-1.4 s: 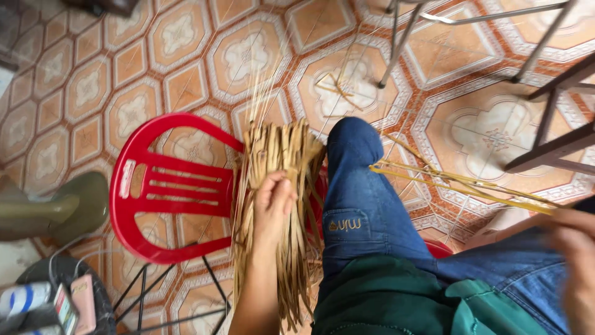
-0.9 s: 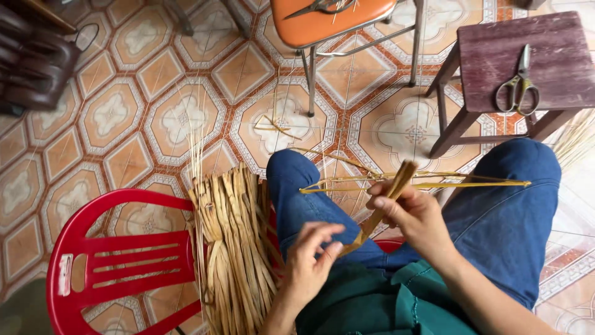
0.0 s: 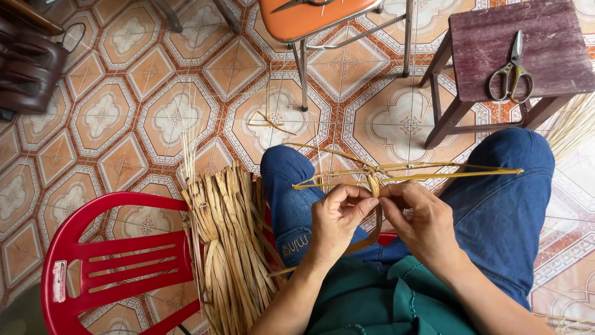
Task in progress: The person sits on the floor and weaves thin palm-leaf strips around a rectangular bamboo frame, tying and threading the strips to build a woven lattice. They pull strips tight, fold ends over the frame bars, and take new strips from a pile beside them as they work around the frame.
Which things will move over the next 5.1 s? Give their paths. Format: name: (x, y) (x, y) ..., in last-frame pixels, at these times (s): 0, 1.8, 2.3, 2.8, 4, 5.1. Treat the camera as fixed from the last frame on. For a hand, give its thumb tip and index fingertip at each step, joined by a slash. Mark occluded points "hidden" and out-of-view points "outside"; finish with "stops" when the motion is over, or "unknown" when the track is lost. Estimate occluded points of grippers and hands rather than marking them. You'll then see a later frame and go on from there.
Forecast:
bamboo frame: (404, 172) (404, 172) (404, 172) (404, 172) (423, 185) (436, 180)
dried palm-leaf strip: (376, 200) (356, 187) (136, 246) (412, 235) (393, 236) (369, 228)
left hand: (373, 200)/(370, 198) (119, 220)/(127, 219) (122, 207)/(125, 207) (262, 190)/(264, 181) (298, 193)/(303, 190) (311, 197)/(311, 186)

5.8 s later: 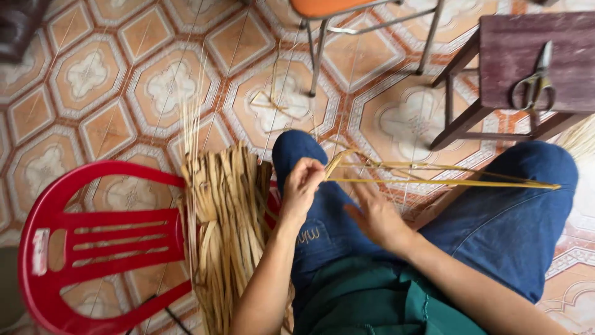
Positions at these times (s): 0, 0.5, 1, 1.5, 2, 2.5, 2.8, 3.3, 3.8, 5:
bamboo frame: (437, 176) (442, 176) (445, 180) (464, 181) (446, 180) (443, 178) (444, 175) (438, 178) (435, 178) (442, 178)
dried palm-leaf strip: (335, 164) (340, 186) (369, 185) (374, 145) (349, 147) (355, 129) (358, 132) (367, 151) (363, 206) (349, 135)
left hand: (322, 173)/(322, 172) (329, 184)/(331, 175) (329, 184)/(326, 164) (337, 183)/(336, 175) (334, 174)/(340, 173) (331, 174)/(330, 169) (329, 173)/(327, 166) (329, 185)/(332, 169) (326, 181)/(325, 172) (325, 181)/(322, 172)
right hand: (344, 210)/(342, 182) (344, 195)/(342, 198) (357, 158)/(345, 174) (386, 114)/(359, 123) (340, 169)/(342, 170) (340, 167)/(339, 165) (340, 178)/(347, 175) (348, 205)/(342, 191) (376, 228)/(371, 224) (331, 185)/(333, 177)

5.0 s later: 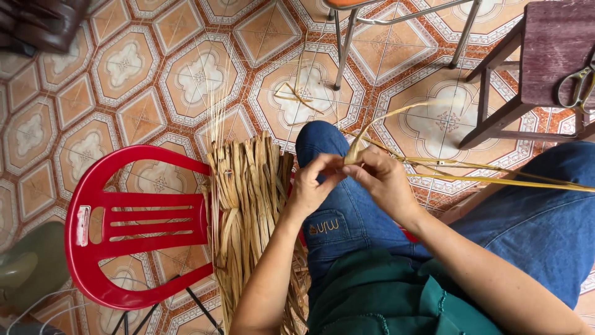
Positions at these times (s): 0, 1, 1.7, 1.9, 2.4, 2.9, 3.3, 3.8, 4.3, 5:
bamboo frame: (465, 173) (458, 174) (463, 173) (467, 171) (470, 171) (498, 177) (465, 176) (447, 170) (453, 169) (456, 172)
dried palm-leaf strip: (367, 128) (364, 114) (363, 180) (359, 177) (361, 186) (364, 107) (355, 151) (360, 152) (374, 128) (368, 135)
thin pale bamboo splint: hidden hidden hidden hidden hidden hidden hidden (216, 171) (219, 158) (96, 178)
left hand: (340, 174)/(339, 164) (335, 172)/(341, 170) (348, 172)/(346, 166) (349, 171)/(345, 166) (346, 174)/(349, 165) (349, 167)/(351, 171) (353, 168)/(355, 169) (226, 196)/(217, 186) (220, 209)/(219, 206) (134, 202)/(136, 195)
right hand: (347, 178)/(349, 170) (343, 149)/(343, 145) (372, 190)/(370, 179) (368, 193)/(366, 181) (361, 191)/(356, 198) (422, 114)/(396, 121) (356, 158)/(353, 160) (361, 146)/(363, 151) (365, 143)/(368, 145) (366, 145)/(364, 144)

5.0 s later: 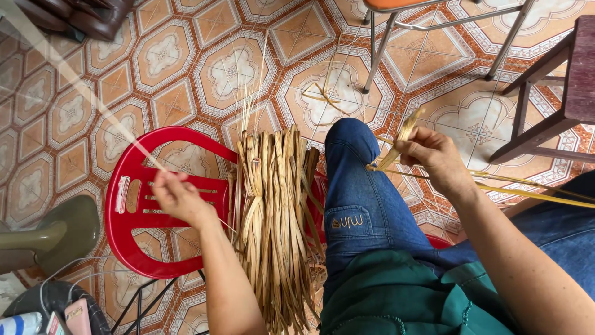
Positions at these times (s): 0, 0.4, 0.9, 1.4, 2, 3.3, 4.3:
bamboo frame: (493, 184) (501, 187) (526, 192) (527, 192) (517, 191) (498, 188) (500, 189)
dried palm-leaf strip: (403, 138) (442, 135) (505, 123) (501, 116) (437, 128) (387, 165) (403, 171)
thin pale bamboo splint: (139, 149) (358, 143) (354, 169) (356, 161) (375, 169) (380, 173) (394, 179)
left hand: (170, 175)/(172, 170) (339, 152)/(345, 143) (372, 170)/(385, 164) (365, 166)/(381, 164) (385, 177)/(381, 166) (381, 177)/(384, 159) (390, 167)/(387, 172)
right hand: (400, 147)/(397, 145) (411, 166)/(415, 158) (438, 164)/(440, 152) (447, 147)/(451, 141) (428, 142)/(434, 146) (392, 158)/(387, 159) (408, 205)/(413, 178)

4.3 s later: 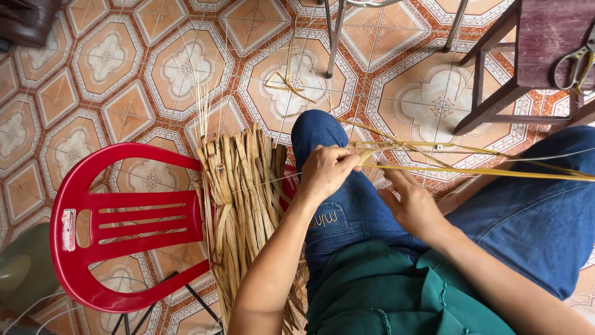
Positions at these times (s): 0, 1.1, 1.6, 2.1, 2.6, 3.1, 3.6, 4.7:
bamboo frame: (465, 161) (475, 157) (444, 163) (474, 160) (486, 161) (478, 161) (467, 160) (470, 160)
dried palm-leaf strip: (370, 156) (387, 184) (405, 112) (376, 165) (408, 163) (384, 141) (391, 131) (436, 114)
thin pale bamboo splint: (363, 166) (331, 160) (321, 120) (356, 108) (338, 120) (324, 99) (343, 155) (380, 123)
left hand: (357, 155)/(355, 159) (376, 142)/(372, 145) (372, 159)/(363, 151) (372, 151)/(367, 157) (375, 168)/(363, 159) (368, 151)/(360, 147) (350, 153)/(345, 118) (258, 144)/(259, 135)
right hand: (379, 190)/(381, 161) (396, 188)/(385, 199) (478, 119)/(438, 117) (385, 174)/(384, 170) (411, 149)/(393, 154) (380, 151)/(382, 150) (385, 148)/(390, 147) (398, 146)/(400, 139)

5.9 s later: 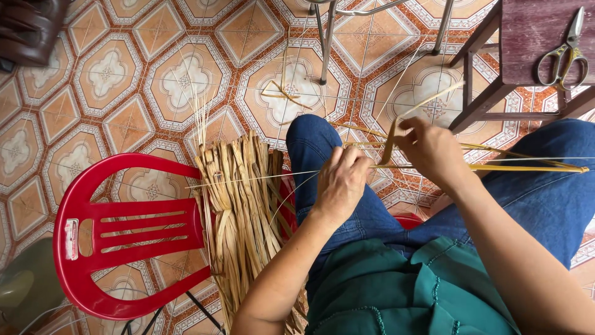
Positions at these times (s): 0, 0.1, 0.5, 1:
bamboo frame: (470, 159) (488, 159) (466, 160) (481, 160)
dried palm-leaf strip: (395, 126) (404, 145) (387, 180) (414, 144)
thin pale bamboo splint: (372, 128) (372, 128) (372, 147) (380, 151)
right hand: (397, 145)/(400, 143) (412, 144)/(416, 140) (393, 187)/(391, 186) (429, 144)/(415, 152)

